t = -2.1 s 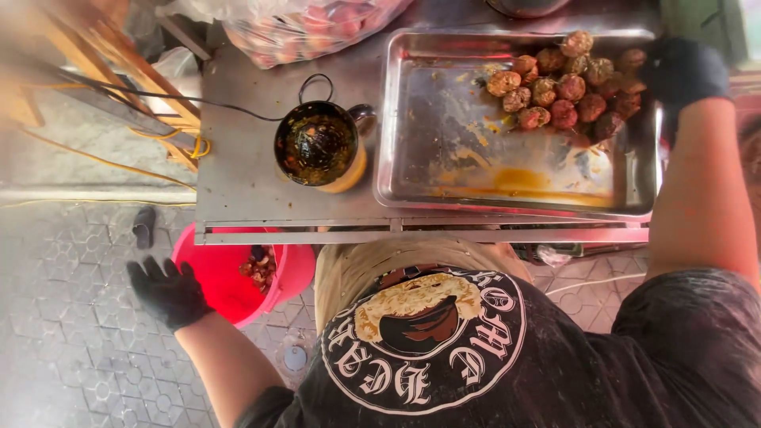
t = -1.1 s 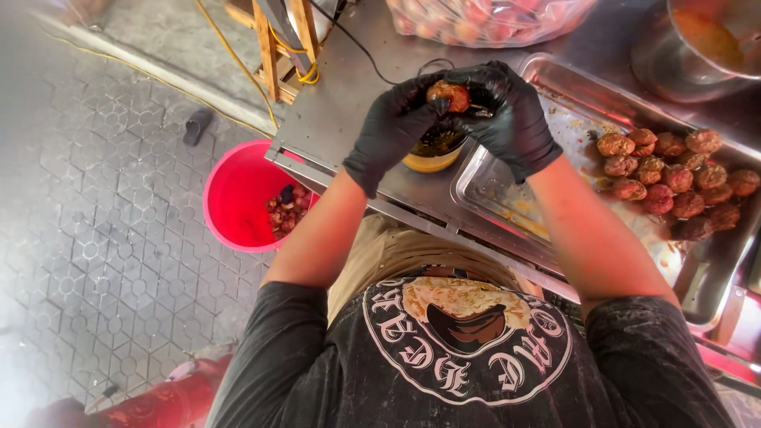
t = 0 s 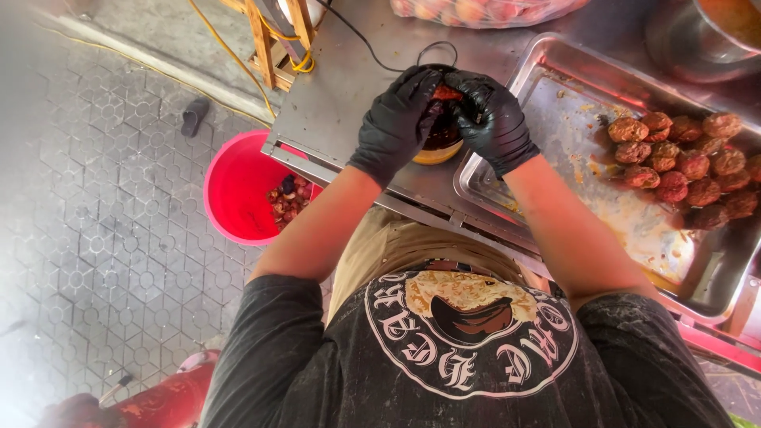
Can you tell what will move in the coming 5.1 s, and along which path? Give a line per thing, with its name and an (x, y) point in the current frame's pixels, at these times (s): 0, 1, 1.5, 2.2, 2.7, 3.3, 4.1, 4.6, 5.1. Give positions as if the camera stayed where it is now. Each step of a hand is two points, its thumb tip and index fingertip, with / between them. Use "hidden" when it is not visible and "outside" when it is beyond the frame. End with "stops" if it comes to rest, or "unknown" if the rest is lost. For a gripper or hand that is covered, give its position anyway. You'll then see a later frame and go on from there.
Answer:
wrinkled passion fruit: (445, 94) (449, 101) (447, 101) (446, 106) (416, 108) (418, 116) stops
left hand: (430, 110)/(437, 75) (433, 115)/(451, 79) (433, 112)/(449, 82) (435, 114)/(449, 86) (406, 122)/(414, 90) (414, 132)/(410, 106) (419, 134)/(413, 110) (423, 136)/(412, 118) (425, 136)/(415, 112)
right hand: (459, 113)/(452, 81) (466, 105)/(452, 82) (467, 105)/(449, 79) (462, 103)/(445, 80) (437, 107)/(426, 86) (434, 115)/(418, 97) (440, 113)/(427, 99) (439, 109)/(430, 92) (438, 112)/(427, 90)

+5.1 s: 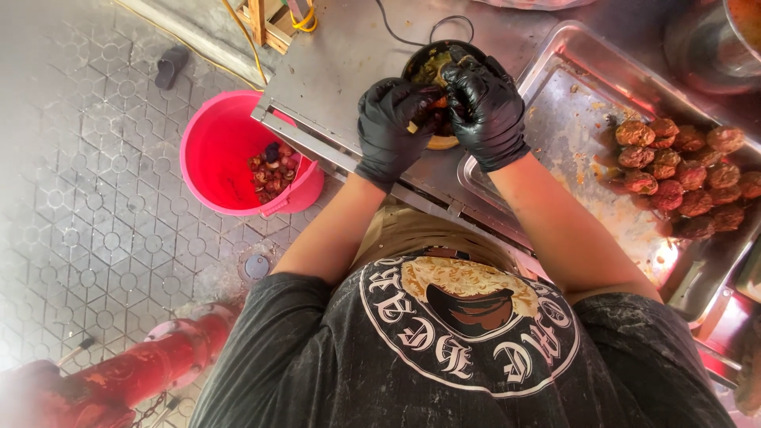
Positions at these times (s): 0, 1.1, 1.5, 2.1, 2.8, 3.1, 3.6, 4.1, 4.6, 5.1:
wrinkled passion fruit: (438, 97) (325, 26) (248, 141) hidden hidden hidden hidden hidden hidden hidden
wrinkled passion fruit: (724, 139) (724, 139) (724, 139) (739, 105) (472, 58) (493, 38) (488, 33) (478, 44) (479, 50) (477, 64)
left hand: (435, 119)/(429, 92) (298, 41)/(312, 24) (219, 139)/(205, 128) (286, 61)/(277, 23) (456, 62)/(465, 38) (456, 63)/(478, 17) (450, 50)/outside (450, 53)/(457, 27) (442, 58)/(458, 34) (446, 61)/(456, 50)
right hand: (453, 93)/(446, 69) (595, 67)/(592, 49) (713, 147)/(720, 140) (685, 110)/(711, 93) (485, 85)/(482, 48) (475, 70)/(486, 27) (482, 51)/(483, 22) (472, 66)/(479, 26) (484, 61)/(476, 36) (489, 80)/(470, 51)

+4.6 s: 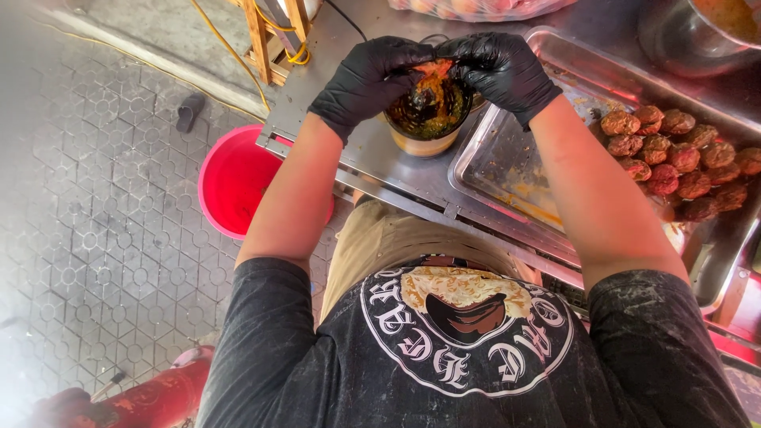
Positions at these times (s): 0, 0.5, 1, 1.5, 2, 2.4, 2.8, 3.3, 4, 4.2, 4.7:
wrinkled passion fruit: (434, 73) (435, 85) (440, 92) (443, 94) (440, 99) (445, 93) (441, 89) (421, 83) (404, 103) stops
left hand: (415, 78)/(427, 56) (420, 81)/(428, 70) (425, 102)/(433, 63) (423, 115)/(441, 78) (422, 116)/(439, 78) (426, 115)/(444, 79) (423, 113)/(443, 82) (395, 101)/(414, 71) (395, 109)/(399, 84) (402, 112)/(408, 86) (390, 108)/(399, 84)
right hand: (456, 78)/(446, 55) (462, 94)/(441, 70) (458, 98)/(444, 75) (455, 97)/(443, 74) (458, 88)/(445, 71) (459, 85)/(445, 68) (456, 80)/(442, 64) (461, 92)/(434, 60) (427, 107)/(409, 84) (435, 109)/(412, 80) (426, 112)/(406, 85)

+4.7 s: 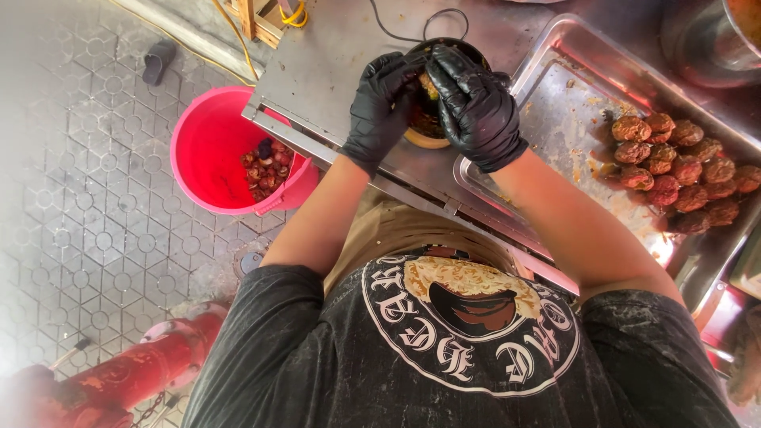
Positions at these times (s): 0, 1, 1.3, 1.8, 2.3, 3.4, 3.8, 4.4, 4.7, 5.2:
wrinkled passion fruit: (428, 84) (422, 69) (425, 68) (445, 53) (445, 27) hidden hidden hidden hidden hidden
wrinkled passion fruit: (630, 130) (630, 130) (630, 130) (630, 130) (630, 130) (615, 112) (544, 35) (462, 54) (469, 72) (471, 83)
left hand: (405, 90)/(418, 65) (410, 80)/(416, 40) (411, 81)/(415, 39) (417, 77)/(419, 34) (416, 28)/(425, 3) (242, 49)/(212, 13) (481, 85)/(489, 23) (433, 75)/(462, 32) (445, 89)/(468, 44) (445, 91)/(476, 54)
right hand: (446, 97)/(431, 65) (432, 102)/(437, 61) (435, 101)/(438, 60) (463, 74)/(457, 48) (505, 23)/outside (603, 131)/(611, 98) (564, 29)/(554, 22) (474, 62)/(474, 31) (482, 97)/(475, 56) (481, 101)/(472, 54)

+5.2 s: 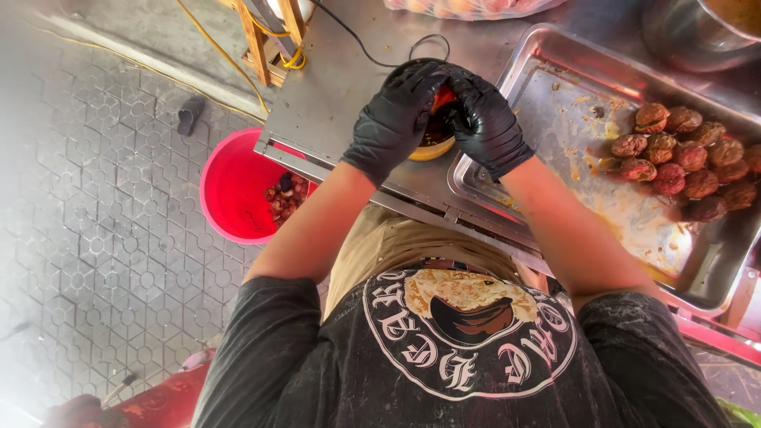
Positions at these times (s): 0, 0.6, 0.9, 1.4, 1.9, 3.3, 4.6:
wrinkled passion fruit: (444, 97) (435, 98) (434, 99) (434, 96) (438, 100) (399, 101) (435, 100)
left hand: (420, 107)/(443, 70) (416, 107)/(433, 75) (414, 105)/(431, 77) (410, 103)/(427, 74) (417, 110)/(431, 86) (389, 103)/(392, 77) (421, 122)/(422, 92)
right hand: (455, 113)/(438, 71) (448, 117)/(437, 72) (450, 118)/(437, 72) (445, 111)/(438, 77) (452, 106)/(443, 87) (409, 107)/(396, 80) (417, 107)/(420, 85)

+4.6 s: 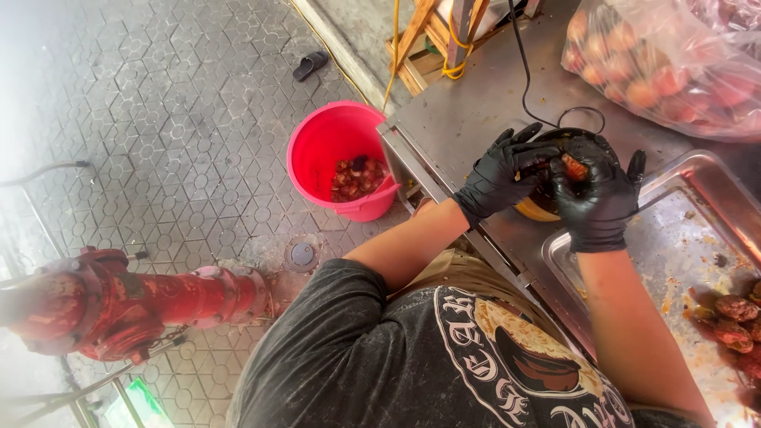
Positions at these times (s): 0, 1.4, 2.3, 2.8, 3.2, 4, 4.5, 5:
wrinkled passion fruit: (572, 168) (547, 169) (356, 95) hidden hidden hidden hidden hidden
wrinkled passion fruit: outside outside outside (754, 266) (724, 162) (573, 153) (570, 152) hidden
left hand: (545, 180)/(562, 155) (540, 184)/(540, 158) (349, 107)/(353, 101) (400, 82)/(395, 49) (609, 172)/(633, 137) (532, 120)/(544, 99) (534, 129)/(545, 109) (577, 155)/(611, 135)
right hand: (559, 166)/(573, 150) (567, 162)/(574, 152) outside (737, 269)/(756, 257) (719, 166)/(719, 149) (572, 173)/(576, 130) (559, 171)/(569, 134) (701, 178)/(720, 149)

